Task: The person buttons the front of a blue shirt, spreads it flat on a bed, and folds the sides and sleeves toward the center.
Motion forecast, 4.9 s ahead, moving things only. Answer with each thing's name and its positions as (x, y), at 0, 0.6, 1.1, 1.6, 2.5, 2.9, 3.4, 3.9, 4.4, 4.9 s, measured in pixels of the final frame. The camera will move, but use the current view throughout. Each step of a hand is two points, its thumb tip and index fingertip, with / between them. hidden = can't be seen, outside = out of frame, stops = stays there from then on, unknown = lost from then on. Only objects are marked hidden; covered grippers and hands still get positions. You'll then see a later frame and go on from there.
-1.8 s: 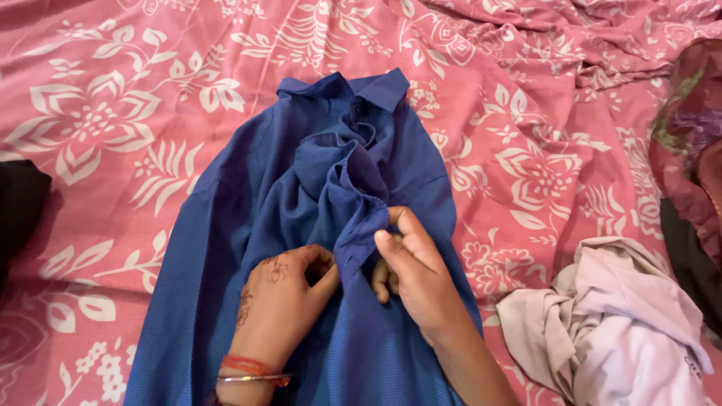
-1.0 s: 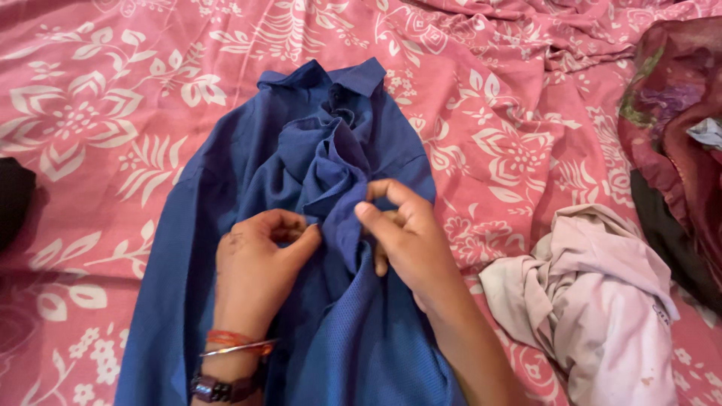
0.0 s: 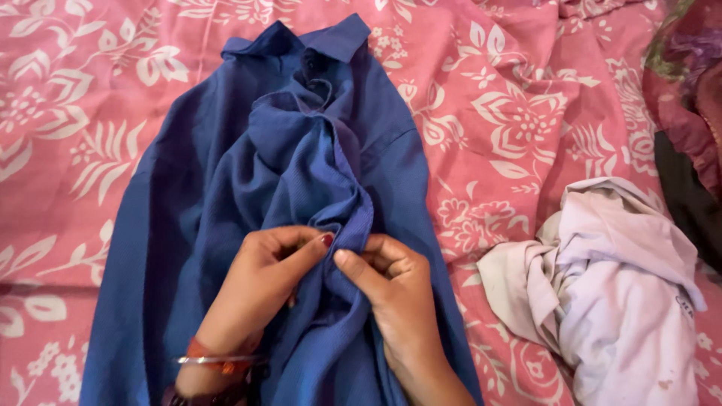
blue collared shirt: (282, 231) (286, 216) (288, 221) (283, 225) (284, 214) (282, 217) (286, 228) (284, 243) (292, 256) (287, 251)
left hand: (325, 240)/(336, 245) (321, 235)/(327, 245) (332, 257)/(314, 271) (328, 253)/(320, 260) (325, 253)/(323, 248) (342, 254)/(328, 255) (336, 240)/(319, 252) (328, 223)/(317, 256) (389, 168)/(386, 166) (318, 284)/(303, 268)
right hand: (341, 255)/(336, 245) (382, 246)/(383, 239) (353, 268)/(349, 245) (352, 263)/(345, 264) (344, 262)/(336, 256) (338, 266)/(337, 262) (346, 254)/(347, 249) (364, 245)/(358, 239) (391, 223)/(398, 196) (343, 276)/(343, 269)

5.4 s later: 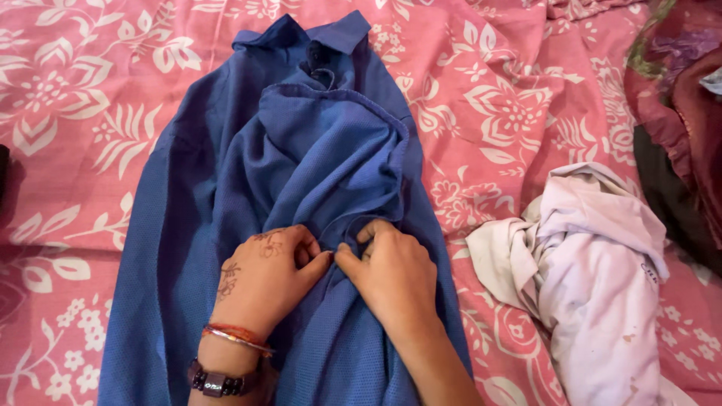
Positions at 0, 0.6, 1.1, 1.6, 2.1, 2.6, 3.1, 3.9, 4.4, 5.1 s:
blue collared shirt: (288, 223) (286, 223) (287, 219) (285, 216) (286, 213) stops
left hand: (325, 256)/(310, 258) (330, 247)/(315, 248) (330, 228)/(315, 213) (333, 232)/(334, 211) (341, 235)/(330, 188) (343, 234)/(331, 210) (332, 219)/(321, 205) (334, 220)/(327, 213) (336, 218)/(327, 210) (336, 225)/(330, 235)
right hand: (337, 246)/(363, 240) (354, 226)/(367, 237) (349, 225)/(359, 231) (351, 221)/(350, 216) (354, 225)/(348, 221) (352, 225)/(346, 224) (347, 228)/(351, 228) (353, 220)/(356, 217) (349, 223)/(349, 210) (349, 234)/(350, 223)

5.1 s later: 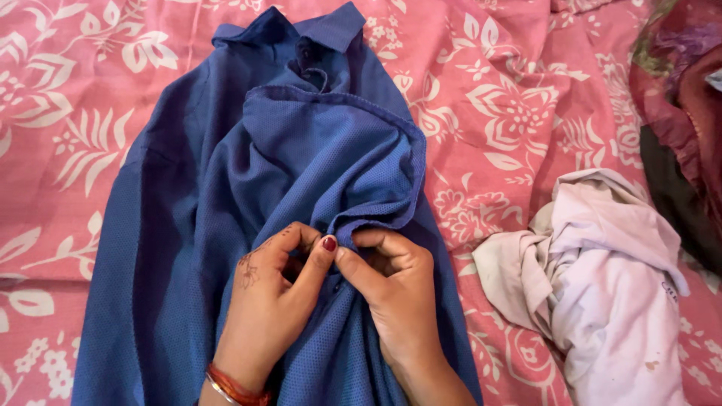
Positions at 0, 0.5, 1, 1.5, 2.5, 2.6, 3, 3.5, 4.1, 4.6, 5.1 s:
blue collared shirt: (276, 226) (275, 225) (273, 222) (272, 226) (273, 233) (270, 236) (275, 239) (273, 239) (286, 238) (291, 240) (296, 263)
left hand: (328, 242)/(322, 252) (320, 240)/(314, 248) (319, 243)/(319, 246) (316, 239)/(314, 248) (327, 251)/(317, 267) (325, 249)/(319, 259) (331, 250)/(322, 250) (319, 250)/(314, 264) (286, 225)/(292, 251) (310, 239)/(307, 249) (214, 124)/(94, 89)
right hand: (343, 250)/(343, 238) (335, 249)/(336, 236) (350, 243)/(342, 248) (335, 251)/(330, 241) (341, 250)/(339, 240) (341, 252)/(344, 240) (351, 240)/(344, 235) (349, 221)/(342, 233) (322, 234)/(339, 253) (361, 126)/(383, 89) (373, 43)/(357, 20)

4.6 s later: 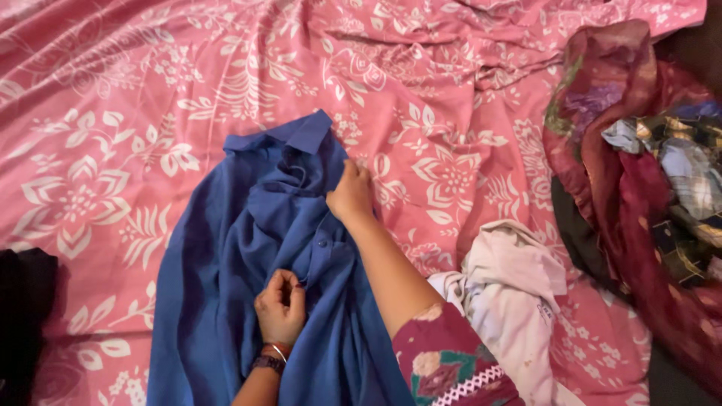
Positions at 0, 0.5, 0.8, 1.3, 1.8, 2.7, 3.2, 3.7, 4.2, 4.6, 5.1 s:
blue collared shirt: (282, 280) (281, 302) (314, 302) (293, 285) (291, 288) (300, 280) (307, 260) (301, 292) (317, 264) (355, 166) (469, 43)
left hand: (295, 278)/(294, 286) (223, 213)/(151, 206) (267, 214)/(275, 214) (260, 193)/(229, 174) (280, 204)/(240, 183) (275, 209)/(237, 193) (279, 220)/(243, 203) (233, 194)/(226, 195) (155, 73)/(130, 65) unknown
right hand: (330, 187)/(344, 158) (319, 161)/(308, 146) (366, 160)/(360, 151) (356, 198)/(361, 183) (357, 192)/(359, 177) (354, 201)/(359, 183) (350, 192)/(354, 180) (366, 180)/(367, 182) (458, 99)/(459, 92) outside unknown

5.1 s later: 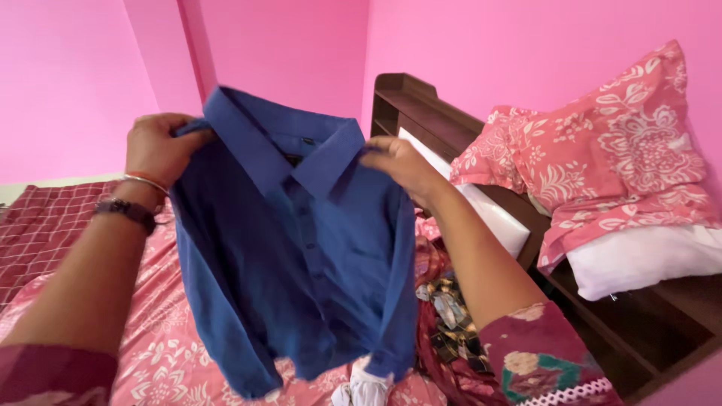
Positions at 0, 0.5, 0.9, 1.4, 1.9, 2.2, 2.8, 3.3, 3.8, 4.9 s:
blue collared shirt: (296, 248) (329, 261) (331, 256) (338, 244) (307, 239) (280, 246) (282, 263) (279, 251) (281, 292) (283, 260)
left hand: (224, 148)/(212, 143) (239, 112)/(235, 130) (259, 132)/(242, 136) (325, 120)/(334, 134) (256, 90)/(274, 101) (220, 92)/(239, 104) (172, 123)/(176, 145) (166, 139)/(179, 150) (206, 147)/(199, 153) (166, 159)/(145, 151)
right hand: (370, 160)/(363, 148) (381, 136)/(386, 132) (409, 125)/(409, 134) (331, 111)/(322, 115) (326, 151)/(336, 139) (316, 139)/(305, 152) (309, 152)/(306, 137) (325, 127)/(329, 131) (350, 148)/(362, 149) (317, 155)/(331, 143)

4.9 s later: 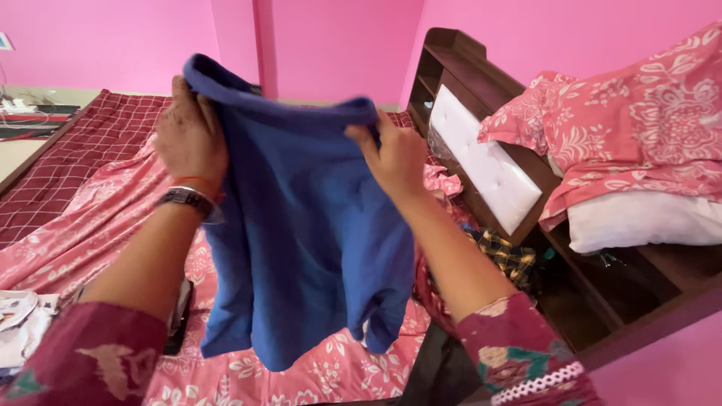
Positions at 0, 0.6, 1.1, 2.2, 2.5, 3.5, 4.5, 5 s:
blue collared shirt: (305, 226) (278, 229) (271, 254) (294, 348) (303, 348) (283, 370) (263, 323) (266, 312)
left hand: (191, 93)/(168, 79) (218, 106)/(203, 104) (193, 107)/(188, 115) (190, 236)/(186, 221) (194, 237)/(188, 218) (195, 252)/(196, 240) (235, 264)/(225, 249) (249, 274)/(234, 261)
right hand: (358, 121)/(374, 110) (365, 126)/(373, 111) (348, 132)/(347, 133) (367, 205)/(365, 192) (382, 197)/(381, 182) (337, 244)/(340, 237) (293, 263)/(302, 248) (285, 266)/(300, 252)

